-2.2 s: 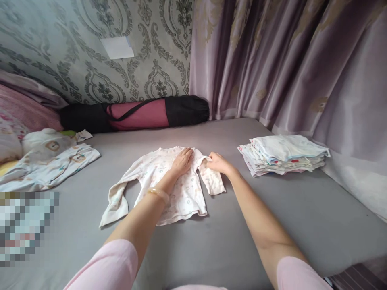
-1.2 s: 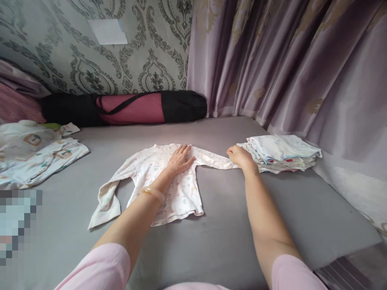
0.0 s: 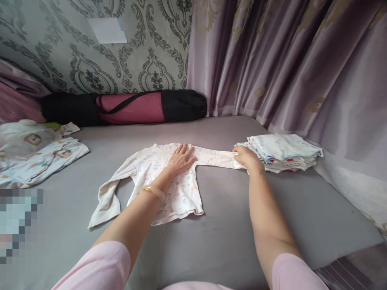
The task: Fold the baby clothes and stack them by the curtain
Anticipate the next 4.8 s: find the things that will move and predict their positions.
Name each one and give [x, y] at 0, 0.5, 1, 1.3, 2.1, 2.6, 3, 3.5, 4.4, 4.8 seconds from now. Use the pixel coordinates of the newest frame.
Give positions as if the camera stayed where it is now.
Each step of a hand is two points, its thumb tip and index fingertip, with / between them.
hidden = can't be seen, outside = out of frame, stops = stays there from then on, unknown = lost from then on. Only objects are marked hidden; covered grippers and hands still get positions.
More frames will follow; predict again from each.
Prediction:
white patterned long-sleeved baby shirt: [167, 179] [167, 179] [166, 179] [170, 177] [163, 180] [160, 186] [161, 181] [168, 179] [171, 176] [170, 176]
left hand: [195, 158]/[193, 148] [194, 158]/[193, 149] [195, 159]/[193, 149] [194, 158]/[193, 148] [116, 190]/[108, 194] [115, 195]/[106, 202] [98, 193]/[98, 185] [64, 185]/[78, 179] [65, 178]/[69, 177] [60, 181]/[65, 179]
right hand: [239, 157]/[232, 155] [195, 157]/[195, 148] [218, 161]/[222, 153] [227, 163]/[231, 155] [167, 154]/[172, 145] [162, 154]/[164, 146] [138, 159]/[143, 150] [137, 159]/[143, 150] [137, 159]/[140, 151] unknown

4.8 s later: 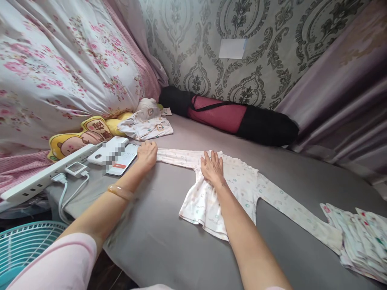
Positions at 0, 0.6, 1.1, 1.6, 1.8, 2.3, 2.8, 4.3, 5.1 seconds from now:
left hand: [155, 147]/[155, 147] [195, 161]/[193, 153] [166, 154]/[164, 147] [165, 154]/[163, 147] [165, 155]/[164, 150] [186, 202]/[176, 207] [186, 201]/[177, 203] [269, 258]/[259, 261] outside

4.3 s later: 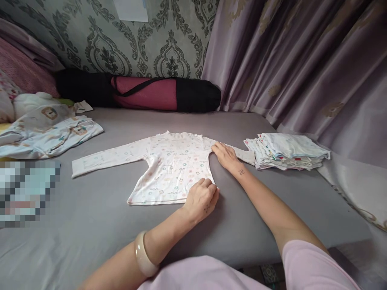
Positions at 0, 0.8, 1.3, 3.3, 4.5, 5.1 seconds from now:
left hand: [218, 190]/[214, 196] [227, 218]/[226, 206] [189, 166]/[190, 169] [145, 158]/[143, 162] [140, 156]/[140, 157] [120, 154]/[122, 157]
right hand: [217, 151]/[211, 152] [181, 153]/[184, 142] [193, 188]/[188, 172] [169, 213]/[168, 209] [145, 198]/[142, 202] [154, 164]/[157, 151]

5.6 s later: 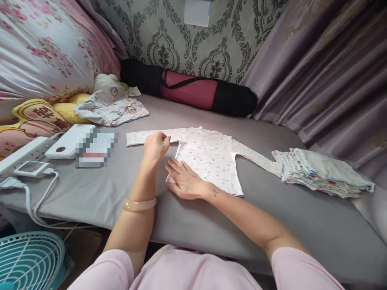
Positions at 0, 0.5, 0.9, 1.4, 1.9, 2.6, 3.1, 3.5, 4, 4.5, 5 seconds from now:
white patterned long-sleeved baby shirt: [205, 158] [205, 157] [207, 156] [207, 157] [208, 159] [201, 162] [205, 161] [213, 159] [216, 158] [219, 158] [213, 158]
left hand: [168, 138]/[168, 140] [168, 140]/[166, 144] [191, 149]/[193, 148] [198, 178]/[195, 163] [188, 179]/[191, 165] [199, 164]/[197, 160] [230, 147]/[232, 142] [236, 154]/[232, 141] [239, 157]/[234, 140] unknown
right hand: [165, 185]/[166, 166] [181, 163]/[179, 154] [185, 172]/[186, 158] [218, 186]/[216, 172] [226, 190]/[221, 175] [278, 165]/[271, 161] [277, 157]/[274, 156] [284, 134]/[285, 134] unknown

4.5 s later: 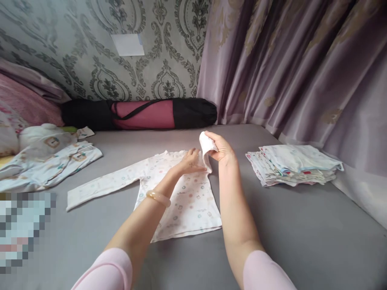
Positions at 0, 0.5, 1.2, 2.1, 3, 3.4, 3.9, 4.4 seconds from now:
right hand: [203, 132]/[204, 134] [168, 144]/[170, 149] [189, 154]/[186, 154] [173, 168]/[177, 157] [190, 160]/[200, 153] [189, 160]/[200, 153] [187, 165]/[192, 155] [187, 180]/[188, 167]

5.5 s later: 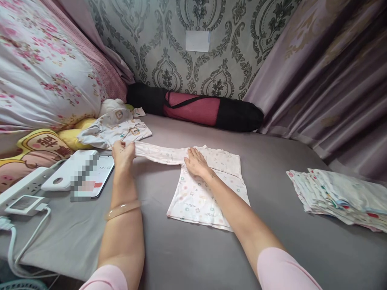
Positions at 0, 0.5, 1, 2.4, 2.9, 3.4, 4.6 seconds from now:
left hand: [134, 145]/[131, 146] [172, 120]/[167, 121] [200, 125]/[194, 130] [187, 169]/[184, 162] [189, 157]/[190, 156] [191, 167]/[190, 153] [202, 155]/[197, 150]

